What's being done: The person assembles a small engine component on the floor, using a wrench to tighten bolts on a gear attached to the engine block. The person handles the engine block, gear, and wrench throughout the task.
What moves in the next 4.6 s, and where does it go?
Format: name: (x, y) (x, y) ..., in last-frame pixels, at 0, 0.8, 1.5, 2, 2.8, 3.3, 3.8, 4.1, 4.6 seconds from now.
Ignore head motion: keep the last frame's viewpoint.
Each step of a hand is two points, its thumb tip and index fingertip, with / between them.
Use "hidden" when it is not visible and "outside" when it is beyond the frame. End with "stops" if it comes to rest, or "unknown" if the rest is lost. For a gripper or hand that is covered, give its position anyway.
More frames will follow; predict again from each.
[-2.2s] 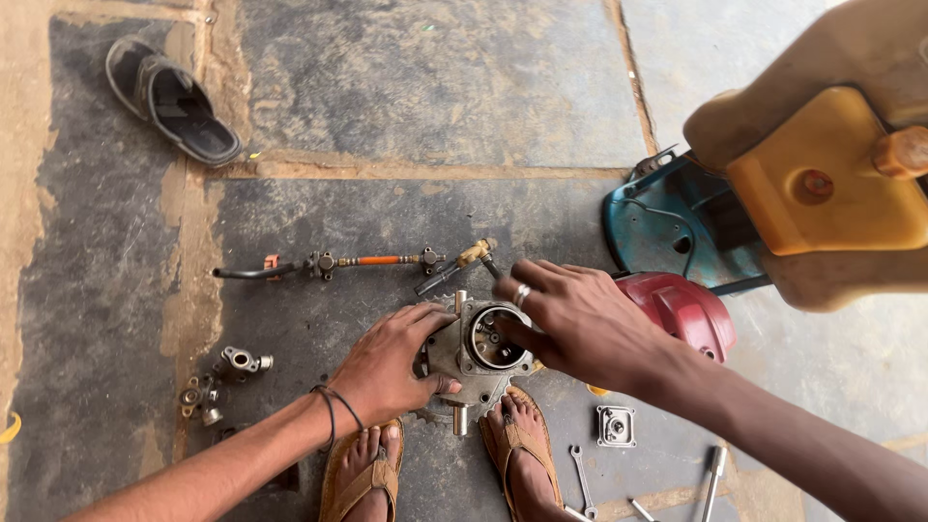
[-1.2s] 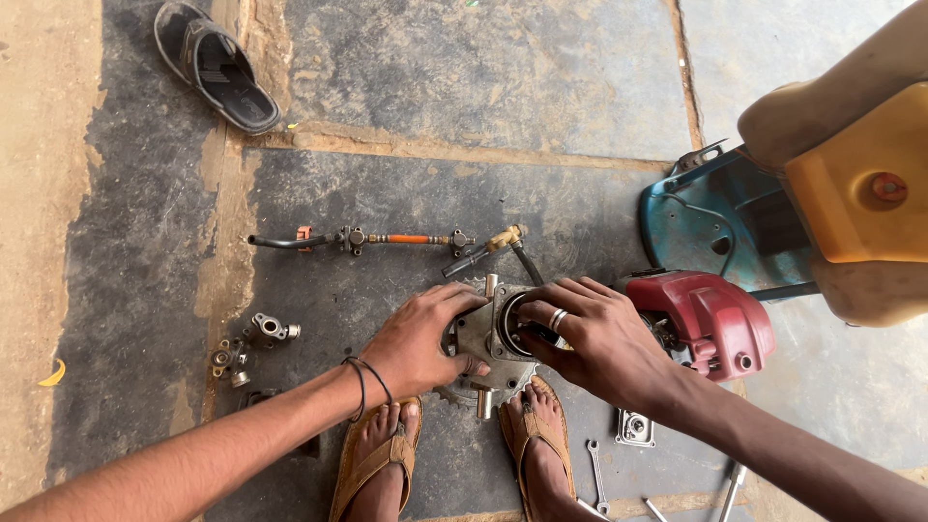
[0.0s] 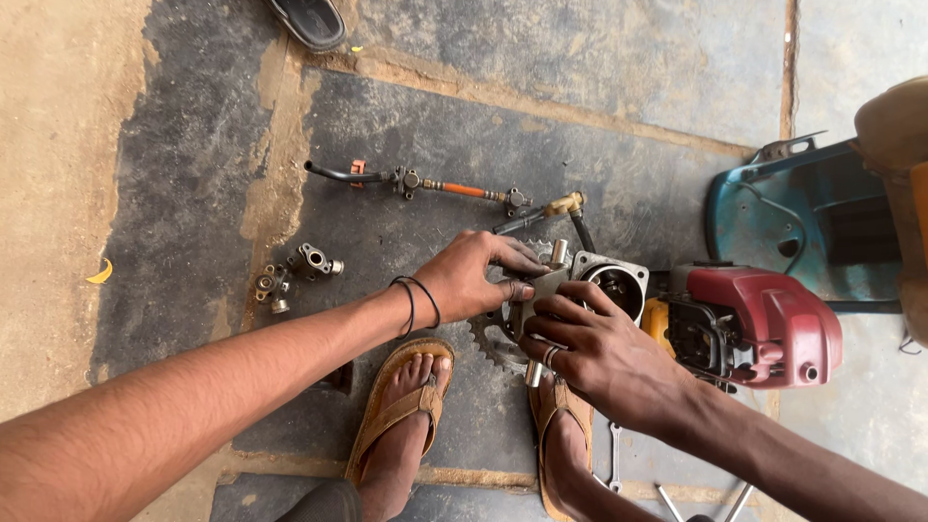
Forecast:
grey metal engine block with round drum and gear: (583, 299) (588, 299) (583, 301) (583, 297) (581, 299) (578, 303) (606, 311) (598, 304) (591, 291)
right hand: (548, 367)/(523, 341) (523, 372)/(515, 320) (564, 351)/(541, 339) (548, 353)/(502, 325) (554, 360)/(517, 331) (540, 355)/(511, 335) (540, 347)/(528, 327) (538, 333)/(531, 320) (532, 314)/(525, 303)

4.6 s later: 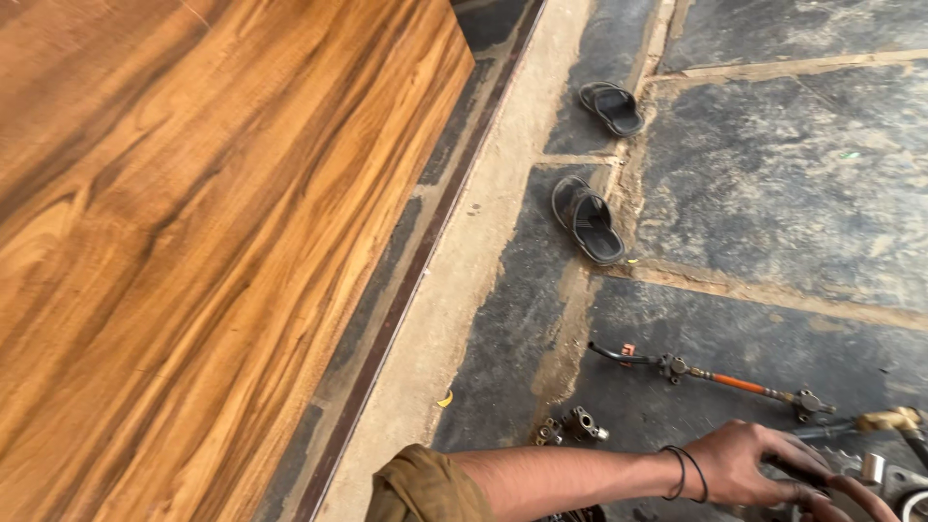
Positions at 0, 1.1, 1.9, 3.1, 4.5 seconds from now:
grey metal engine block with round drum and gear: (892, 497) (910, 496) (824, 502) (799, 509) (804, 504)
left hand: (811, 498)/(820, 481) (817, 493)/(830, 478) (768, 477)/(774, 456) (758, 488)/(772, 445) (749, 477)/(765, 441)
right hand: outside/(805, 508) (801, 512)/(787, 495) (878, 487)/(864, 453) (780, 471)/(779, 470) (792, 483)/(759, 451)

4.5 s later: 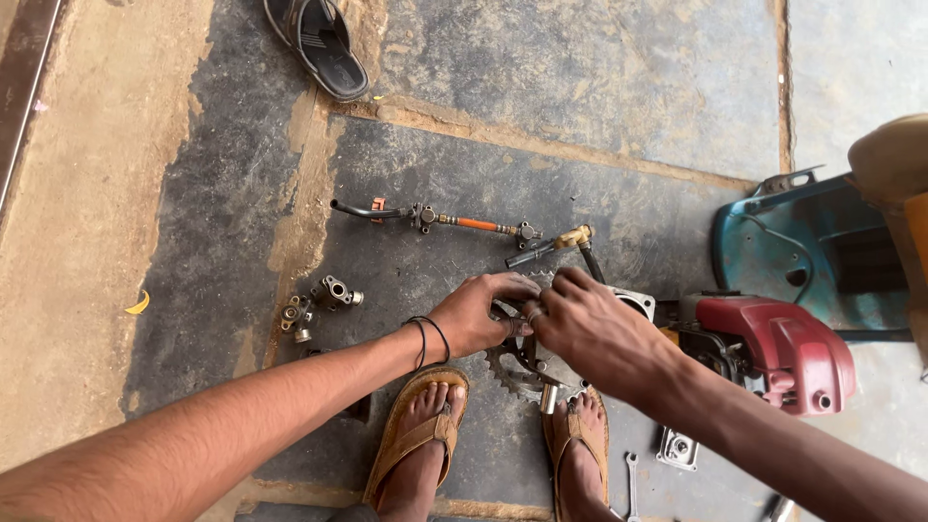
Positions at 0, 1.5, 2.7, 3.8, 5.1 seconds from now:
grey metal engine block with round drum and gear: (568, 342) (569, 337) (574, 333) (577, 319) (576, 319)
right hand: (562, 328)/(539, 305) (563, 330)/(528, 287) (569, 320)/(547, 298) (623, 320)/(630, 313) (608, 315)/(638, 321)

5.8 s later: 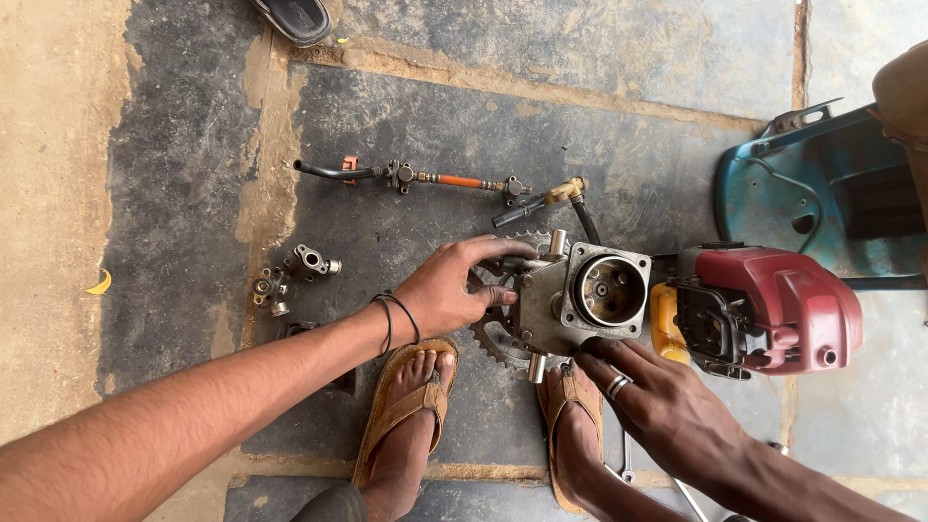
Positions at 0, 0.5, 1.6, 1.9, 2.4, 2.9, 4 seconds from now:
right hand: (616, 395)/(576, 353) (601, 382)/(575, 343) (600, 383)/(574, 342) (601, 386)/(566, 345) (598, 391)/(569, 344) (597, 387)/(562, 340) (606, 376)/(568, 325)

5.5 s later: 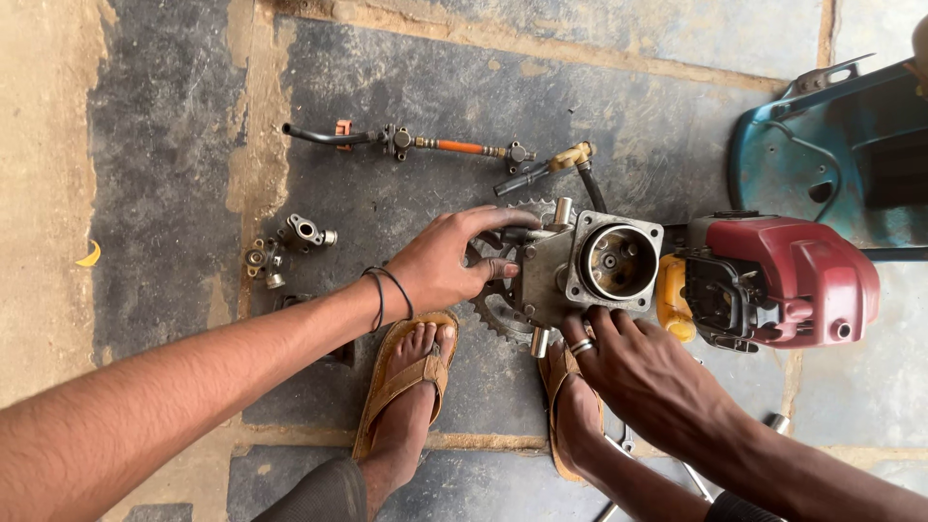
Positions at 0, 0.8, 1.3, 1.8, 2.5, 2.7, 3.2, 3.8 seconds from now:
right hand: (611, 360)/(578, 308) (610, 361)/(574, 312) (604, 359)/(574, 313) (632, 281)/(629, 247) (641, 273)/(632, 249) (644, 284)/(648, 273) (725, 294)/(714, 259) (640, 305)/(644, 286)

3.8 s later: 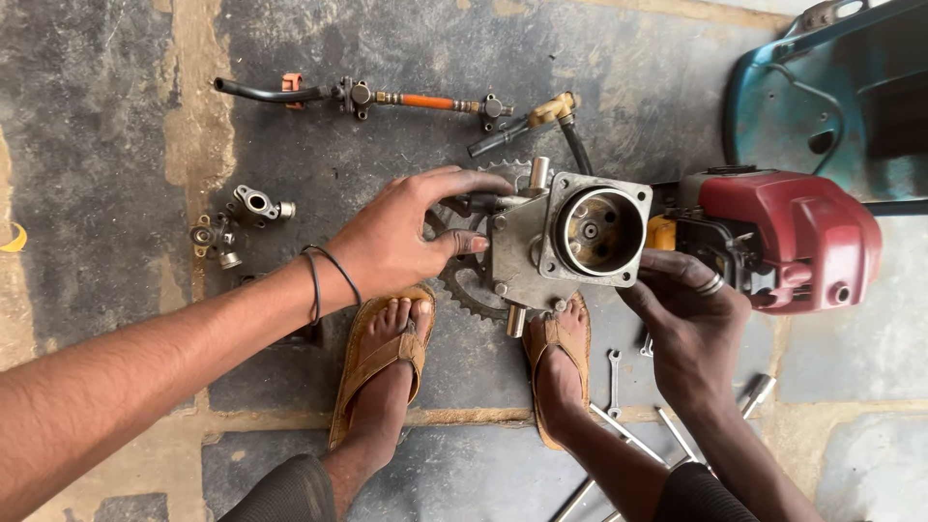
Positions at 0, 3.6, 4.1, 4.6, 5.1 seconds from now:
grey metal engine block with round drum and gear: (563, 244) (499, 249) (507, 266) (521, 259) (516, 257)
left hand: (486, 249)/(507, 188) (448, 251)/(456, 215) (447, 267)/(473, 210) (457, 261)/(480, 205) (451, 259)/(480, 202)
right hand: (627, 282)/(633, 260) (554, 280)/(542, 274) (538, 290)/(558, 290) (549, 291)/(563, 275) (549, 287)/(566, 284)

